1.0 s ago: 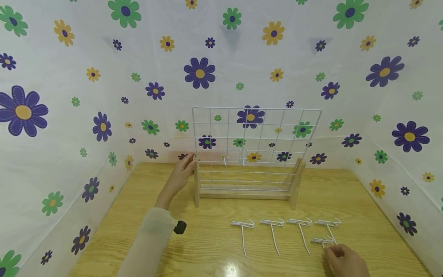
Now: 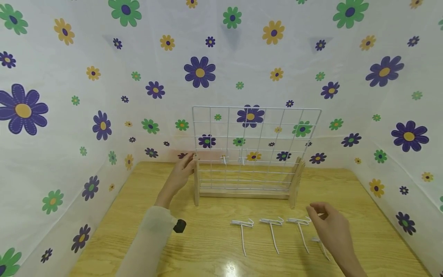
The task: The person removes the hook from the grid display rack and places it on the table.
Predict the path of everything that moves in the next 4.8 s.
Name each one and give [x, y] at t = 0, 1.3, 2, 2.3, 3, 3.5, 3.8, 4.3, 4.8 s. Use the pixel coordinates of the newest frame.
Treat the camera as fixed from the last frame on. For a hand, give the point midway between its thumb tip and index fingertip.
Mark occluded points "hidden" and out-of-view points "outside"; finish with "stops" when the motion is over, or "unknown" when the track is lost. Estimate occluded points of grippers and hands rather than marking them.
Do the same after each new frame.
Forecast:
short white metal hook: [243, 159] [243, 159] [243, 159] [243, 159] [243, 159] [245, 155] [247, 155] [255, 156] [269, 159]
right hand: [306, 204] [258, 170] [243, 164] [242, 164] [244, 161] [248, 156] [249, 156] [260, 158] [273, 162]

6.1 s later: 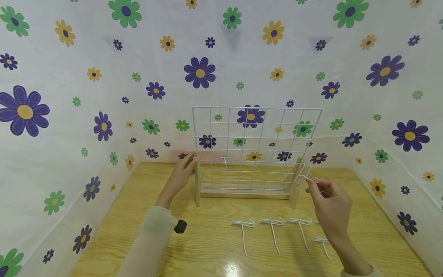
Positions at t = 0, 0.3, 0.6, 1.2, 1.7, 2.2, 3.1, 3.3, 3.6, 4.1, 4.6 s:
short white metal hook: [302, 175] [307, 182] [310, 189] [304, 202] [300, 213] [297, 222] [291, 233] [289, 235] stops
right hand: [309, 180] [313, 187] [315, 194] [310, 207] [305, 216] [302, 223] [296, 230] [295, 231] [295, 233] [294, 236] [293, 243]

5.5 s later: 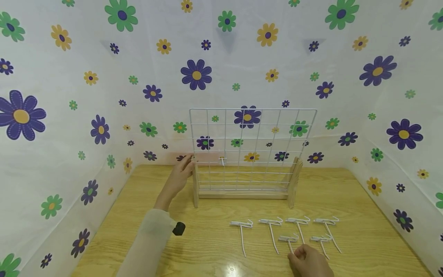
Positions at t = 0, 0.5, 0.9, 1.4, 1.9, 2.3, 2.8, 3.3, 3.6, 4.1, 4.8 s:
right hand: [290, 253] [291, 254] [290, 251] [288, 236] [274, 211] [260, 194] [242, 177] [230, 169] [224, 166] [221, 163] [226, 159]

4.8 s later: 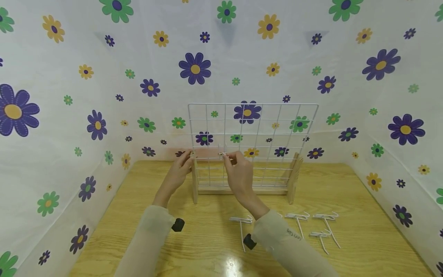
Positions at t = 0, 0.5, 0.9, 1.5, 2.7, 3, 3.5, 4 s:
short white metal hook: [222, 155] [224, 152] [226, 155] [238, 161] [263, 180] [265, 188] [267, 197] [265, 208]
right hand: [226, 156] [228, 154] [231, 158] [245, 165] [268, 186] [270, 192] [272, 202] [271, 212]

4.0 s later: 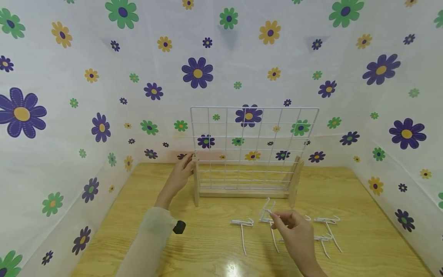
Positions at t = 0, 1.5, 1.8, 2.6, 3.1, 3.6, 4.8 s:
short white metal hook: [267, 210] [259, 240] [258, 241] [259, 241] stops
right hand: [272, 214] [262, 240] [261, 240] [262, 248] [261, 256] [261, 258] [262, 247]

